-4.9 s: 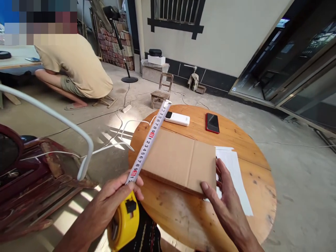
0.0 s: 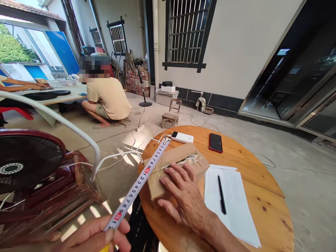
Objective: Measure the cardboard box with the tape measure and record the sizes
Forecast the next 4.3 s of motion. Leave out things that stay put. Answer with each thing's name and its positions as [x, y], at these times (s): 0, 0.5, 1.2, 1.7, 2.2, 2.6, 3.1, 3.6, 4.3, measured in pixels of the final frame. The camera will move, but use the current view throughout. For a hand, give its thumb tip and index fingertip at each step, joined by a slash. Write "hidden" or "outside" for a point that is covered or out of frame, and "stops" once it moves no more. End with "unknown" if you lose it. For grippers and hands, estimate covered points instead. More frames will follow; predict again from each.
yellow tape measure: hidden [115, 241] [114, 234] [119, 222] [108, 233] [109, 233] [114, 241] [143, 199] [152, 179]
brown cardboard box: [176, 172] [180, 177] [172, 186] [172, 187] [173, 186] [172, 185] [174, 183] [182, 164] [182, 156]
right hand: [159, 202]/[159, 182] [201, 159]/[207, 147] [196, 163]/[194, 157] [195, 164]/[194, 157] [192, 162]/[192, 156] [191, 163]/[192, 157] [198, 166]/[199, 159] [202, 182]/[209, 165] [203, 160]/[208, 150]

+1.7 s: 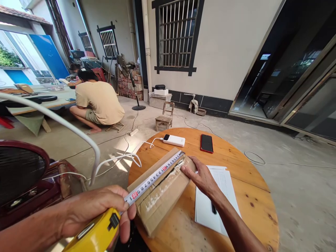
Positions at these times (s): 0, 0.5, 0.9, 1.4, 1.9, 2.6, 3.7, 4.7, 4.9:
yellow tape measure: [98, 233] [87, 246] [89, 246] outside [129, 206] [139, 184] [155, 186] [184, 216] [181, 211]
brown cardboard box: [161, 191] [163, 190] [162, 189] [163, 187] [171, 167] [172, 158] [169, 148] stops
black pen: [213, 206] [213, 206] [213, 206] [213, 206] [213, 206] [213, 206] [213, 206] [231, 188] [228, 185]
left hand: [132, 206]/[134, 216] [124, 210]/[130, 218] [126, 210]/[131, 219] [122, 216]/[126, 232] [141, 174]/[144, 179] [144, 161]/[147, 164] [160, 165]/[161, 167] [196, 199]/[198, 205] [195, 197]/[196, 204]
right hand: [183, 166]/[183, 159] [180, 164]/[181, 158] [180, 165]/[181, 159] [186, 168]/[188, 161] [191, 184]/[197, 166] [191, 161]/[197, 151] [195, 157]/[200, 150] [233, 200]/[230, 197] [235, 196]/[233, 198]

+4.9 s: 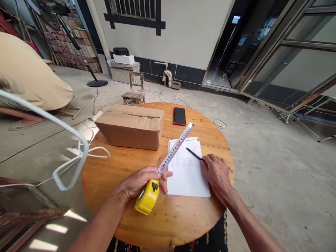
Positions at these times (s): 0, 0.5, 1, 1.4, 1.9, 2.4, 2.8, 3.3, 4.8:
black pen: [197, 156] [216, 166] [182, 198] [172, 202] [169, 201] [202, 195] [196, 178] [179, 165] [176, 167]
left hand: [164, 176]/[166, 182] [161, 176]/[164, 181] [158, 177]/[161, 180] [155, 175]/[159, 178] [156, 175]/[159, 178] stops
right hand: [204, 161]/[203, 163] [221, 177]/[217, 163] [192, 199]/[185, 191] [182, 203]/[178, 201] [180, 203]/[175, 200] [210, 183]/[206, 192] [196, 170]/[193, 169] [175, 162]/[175, 167] [174, 167]/[173, 171]

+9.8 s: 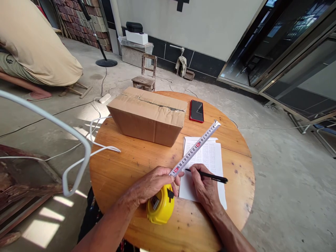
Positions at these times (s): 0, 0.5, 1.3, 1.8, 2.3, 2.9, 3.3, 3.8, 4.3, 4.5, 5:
black pen: [207, 175] [207, 175] [208, 176] [207, 176] [208, 175] [215, 174] [210, 175] [209, 175] [211, 174] [219, 174] [230, 184]
right hand: [193, 168]/[190, 172] [193, 168]/[190, 173] [194, 169]/[191, 173] [193, 168]/[191, 173] [194, 168]/[191, 173] [199, 166]/[197, 171] [195, 168]/[193, 173] [195, 168]/[193, 173] [196, 168]/[193, 173] [203, 165]/[200, 169] [217, 172]/[214, 163]

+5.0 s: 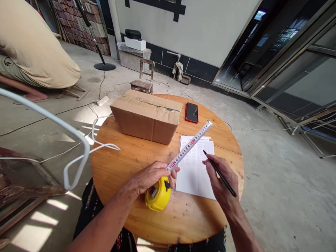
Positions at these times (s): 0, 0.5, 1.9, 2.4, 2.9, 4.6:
yellow tape measure: [158, 193] [158, 194] [159, 194] [158, 193] [125, 210] hidden
brown cardboard box: [146, 117] [146, 117] [146, 117] [146, 117] [147, 119] [144, 150]
black pen: [220, 174] [204, 175] stops
left hand: [173, 173]/[177, 178] [173, 176]/[178, 179] [173, 174]/[178, 178] [173, 173]/[176, 177] [145, 175]/[152, 184] unknown
right hand: [209, 164]/[206, 157] [208, 170]/[198, 163] [207, 181]/[208, 168] [214, 176]/[215, 164] [167, 122]/[172, 99] [152, 139]/[158, 123]

